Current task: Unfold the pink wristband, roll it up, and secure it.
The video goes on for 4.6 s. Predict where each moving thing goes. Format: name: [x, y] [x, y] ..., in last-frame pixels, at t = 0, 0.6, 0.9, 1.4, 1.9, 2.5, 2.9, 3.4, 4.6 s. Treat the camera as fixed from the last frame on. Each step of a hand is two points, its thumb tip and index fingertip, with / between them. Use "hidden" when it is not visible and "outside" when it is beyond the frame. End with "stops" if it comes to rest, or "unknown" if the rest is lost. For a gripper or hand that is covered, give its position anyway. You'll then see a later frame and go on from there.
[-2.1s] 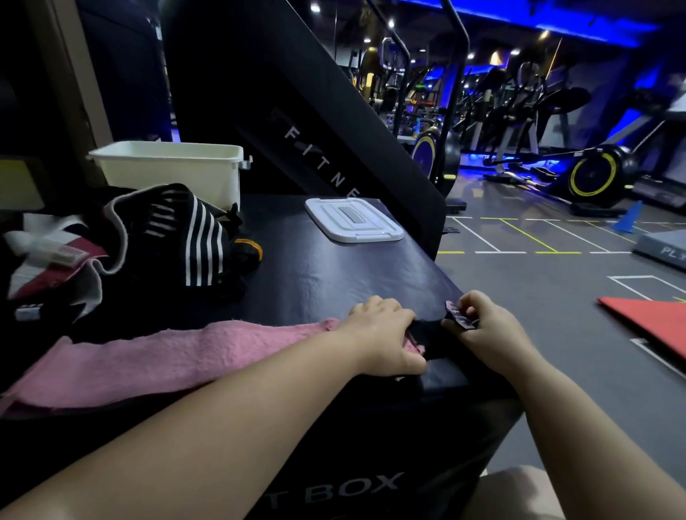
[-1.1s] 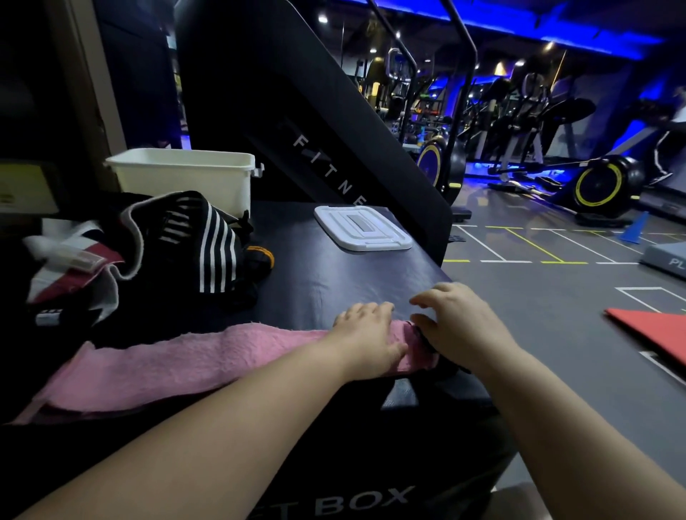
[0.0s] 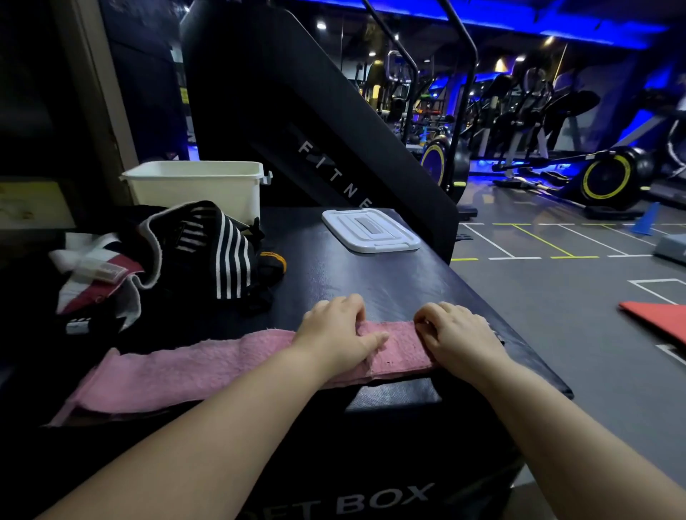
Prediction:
pink wristband with black straps: [268, 348] [263, 351] [256, 352] [250, 367] [237, 369] [301, 349] [307, 350] [308, 352] [299, 358]
left hand: [389, 331]/[360, 319] [374, 325]/[340, 332] [365, 323]/[325, 335] [355, 339]/[320, 341] [349, 344]/[319, 334] [335, 313]/[321, 317] [336, 316]/[314, 311] [304, 316]/[277, 333] [285, 322]/[260, 333]
right hand: [417, 322]/[415, 319] [414, 321]/[418, 319] [415, 319]/[415, 319] [407, 327]/[406, 321] [359, 328]/[365, 320] [384, 310]/[407, 313] [343, 335]/[346, 317] [353, 340]/[348, 314] [303, 346]/[319, 330]

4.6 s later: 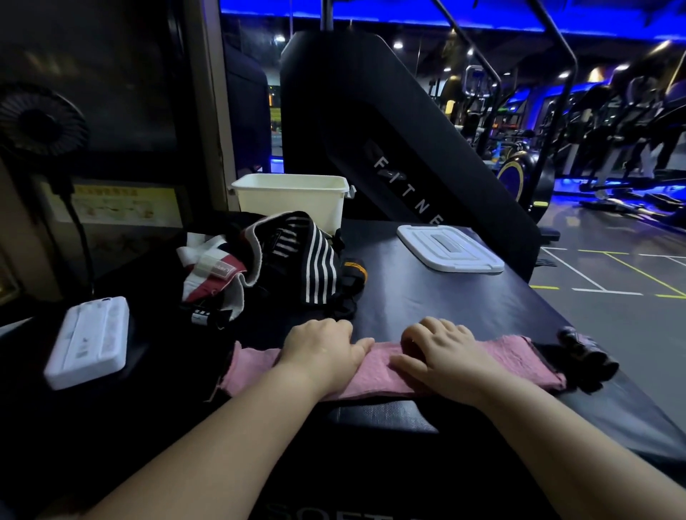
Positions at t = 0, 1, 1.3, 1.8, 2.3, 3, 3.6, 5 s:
pink wristband with black straps: [384, 370] [411, 379] [416, 384] [450, 384] [501, 383] [484, 363] [454, 350] [420, 338]
left hand: [373, 333]/[346, 340] [343, 337]/[308, 354] [346, 338]/[313, 355] [379, 355]/[331, 355] [436, 335]/[419, 323] [439, 319]/[424, 304] [422, 303]/[410, 303] [405, 299]/[395, 285]
right hand: [392, 359]/[402, 345] [377, 374]/[389, 341] [372, 371]/[394, 351] [417, 371]/[452, 357] [464, 355]/[478, 354] [461, 315]/[478, 337] [435, 314]/[460, 325] [417, 310]/[420, 306]

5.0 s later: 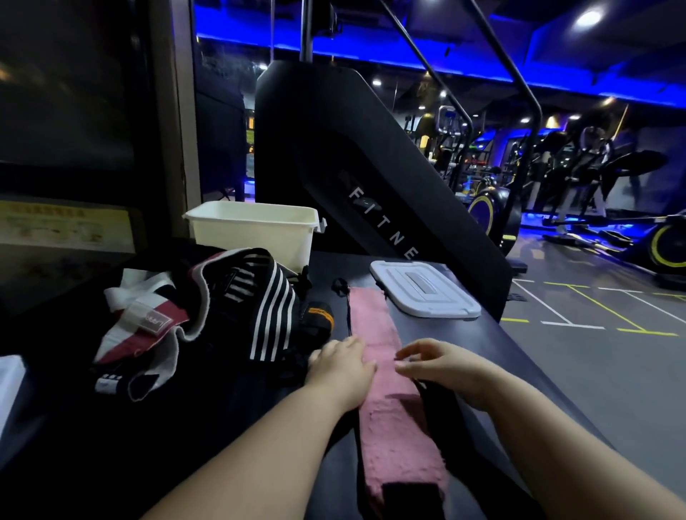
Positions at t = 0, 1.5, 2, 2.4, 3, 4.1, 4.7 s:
pink wristband with black straps: [391, 402] [397, 426] [400, 450] [401, 458] [401, 454] [397, 448] [399, 448]
left hand: [375, 354]/[365, 335] [390, 478]/[405, 485] outside outside outside outside/[456, 505] outside
right hand: [387, 372]/[392, 362] outside outside outside outside outside outside

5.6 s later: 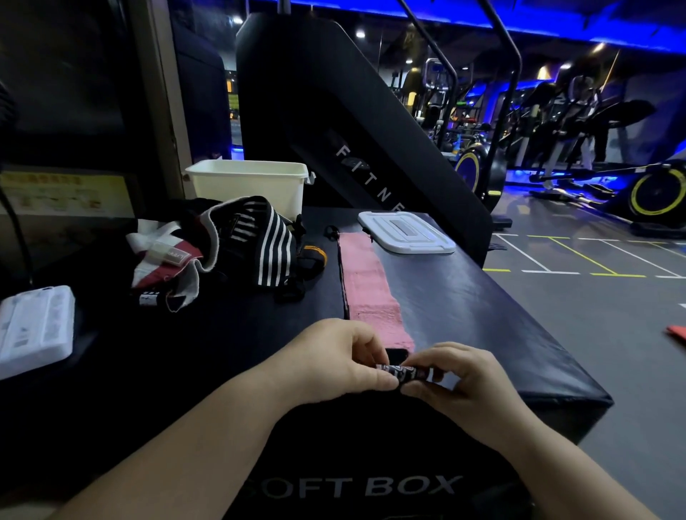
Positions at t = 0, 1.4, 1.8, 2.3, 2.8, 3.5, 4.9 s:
left hand: [397, 382]/[386, 368] [387, 367]/[385, 354] [382, 347]/[375, 333] [379, 324]/[368, 317] [377, 357]/[376, 326] [380, 337]/[376, 312] [366, 328]/[369, 320]
right hand: [402, 388]/[399, 362] [396, 371]/[390, 340] [393, 367]/[387, 336] [395, 340]/[393, 317] [388, 331]/[388, 321] [391, 343]/[376, 311] [371, 306]/[385, 311]

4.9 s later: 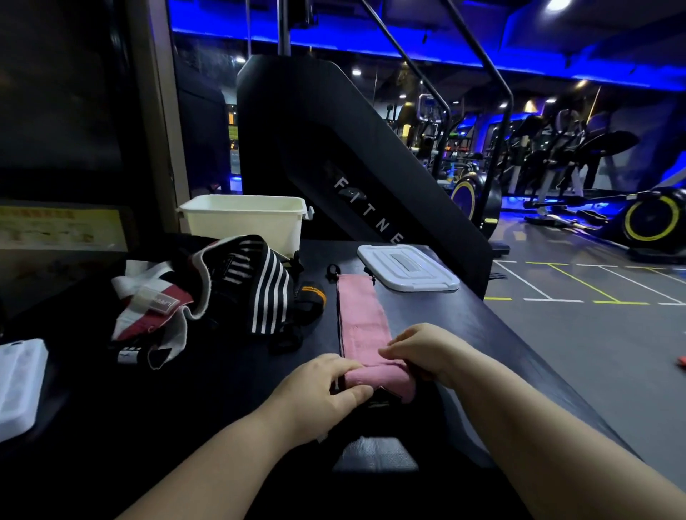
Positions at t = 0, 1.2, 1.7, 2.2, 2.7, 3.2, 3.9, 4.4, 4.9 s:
pink wristband with black straps: [372, 352] [367, 352] [365, 352] [371, 346] [370, 341] [368, 341] [370, 343] [370, 342] [369, 336]
left hand: [371, 389]/[373, 376] [373, 384]/[378, 367] [372, 375]/[364, 385] [377, 349]/[363, 360] [372, 338]/[374, 347] [365, 337]/[362, 331] [365, 349]/[371, 336] [364, 365]/[366, 333] [361, 336]/[363, 327]
right hand: [374, 358]/[390, 364] [380, 357]/[363, 332] [369, 348]/[361, 323] [391, 312]/[388, 328] [372, 332]/[380, 346] [370, 333]/[386, 346] [389, 379]/[380, 341] [384, 383]/[385, 337] [383, 349]/[386, 344]

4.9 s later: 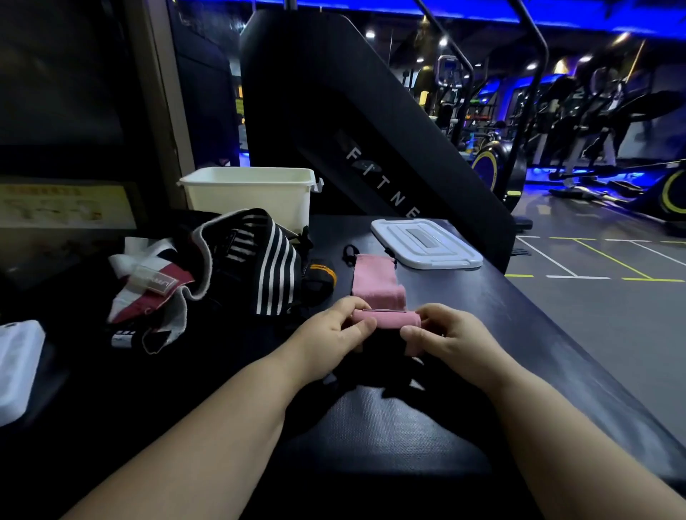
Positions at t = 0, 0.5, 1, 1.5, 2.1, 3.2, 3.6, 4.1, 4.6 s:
pink wristband with black straps: [384, 318] [382, 320] [381, 322] [379, 319] [379, 321] [384, 309] [385, 307] [382, 304] [381, 298]
left hand: [374, 318]/[376, 309] [374, 303]/[365, 327] [381, 340]/[370, 297] [377, 333]/[369, 301] [376, 328]/[369, 302] [383, 302]/[378, 286] [385, 296]/[385, 291] [377, 289]/[377, 290] [387, 298]/[385, 286]
right hand: [399, 333]/[402, 328] [394, 336]/[393, 324] [394, 322]/[399, 340] [391, 277]/[398, 294] [379, 306]/[378, 295] [405, 260]/[379, 275] [402, 260]/[382, 277] [380, 291]/[379, 293] [387, 303]/[381, 287]

